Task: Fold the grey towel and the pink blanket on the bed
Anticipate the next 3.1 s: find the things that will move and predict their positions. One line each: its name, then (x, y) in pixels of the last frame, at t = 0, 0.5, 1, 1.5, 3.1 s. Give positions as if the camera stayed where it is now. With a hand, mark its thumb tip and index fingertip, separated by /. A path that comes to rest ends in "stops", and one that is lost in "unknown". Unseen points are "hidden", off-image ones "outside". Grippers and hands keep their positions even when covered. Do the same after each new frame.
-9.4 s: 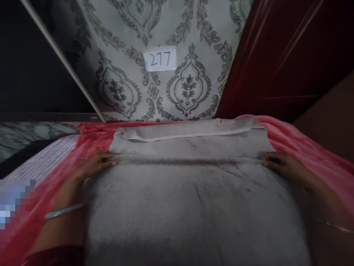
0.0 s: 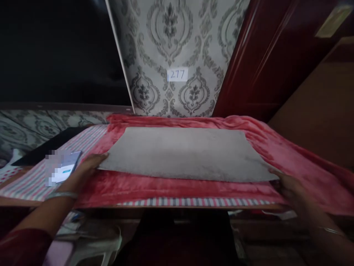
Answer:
grey towel: (185, 154) (187, 155) (183, 154) (180, 158) (187, 156)
right hand: (268, 160)/(280, 171) (269, 172)/(276, 179) (246, 160)/(243, 158) (208, 136)/(204, 132) (206, 135)/(206, 131)

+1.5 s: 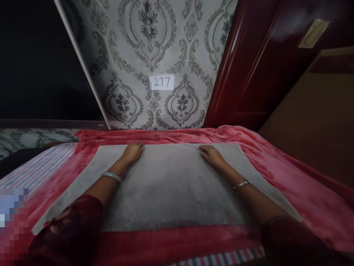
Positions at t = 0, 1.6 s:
grey towel: (170, 183) (179, 179)
left hand: (142, 148)/(144, 145) (134, 155)/(133, 144)

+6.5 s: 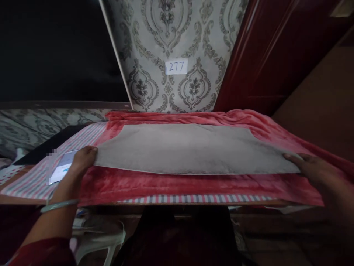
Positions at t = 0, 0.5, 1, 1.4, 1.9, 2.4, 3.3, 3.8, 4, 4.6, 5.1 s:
grey towel: (188, 149) (181, 156) (179, 156) (196, 156) stops

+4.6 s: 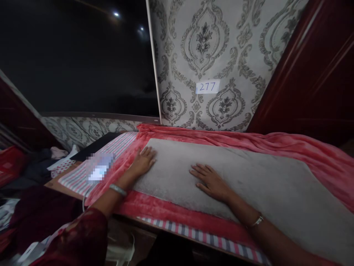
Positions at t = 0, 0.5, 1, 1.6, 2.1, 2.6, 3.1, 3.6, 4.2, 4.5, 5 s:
left hand: (152, 160)/(153, 153) (146, 167)/(147, 160) (153, 185)/(150, 173) (151, 188)/(149, 173) (145, 187)/(140, 171) (143, 184)/(139, 171) unknown
right hand: (195, 185)/(189, 172) (197, 185)/(192, 172) (184, 174)/(177, 169) (171, 153)/(169, 146) (157, 149)/(156, 144) (151, 149)/(150, 144) unknown

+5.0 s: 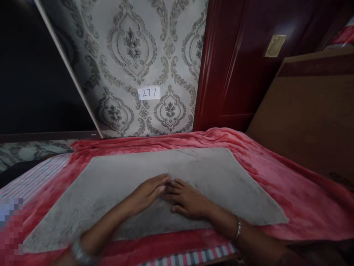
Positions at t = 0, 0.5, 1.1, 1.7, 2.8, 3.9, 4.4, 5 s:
grey towel: (160, 185) (160, 185) (160, 185) (160, 185) (160, 185) (192, 180) (189, 181) (189, 182)
left hand: (162, 188)/(170, 178) (181, 156)/(182, 150) (202, 166)/(206, 158) (200, 152)/(202, 147) (225, 148)/(225, 144) (221, 141)/(217, 142) stops
right hand: (169, 214)/(160, 199) (172, 211)/(161, 196) (195, 212)/(184, 194) (202, 208)/(191, 190) (258, 184)/(250, 177) (283, 187)/(279, 183) (274, 198)/(277, 200) (276, 195)/(282, 204)

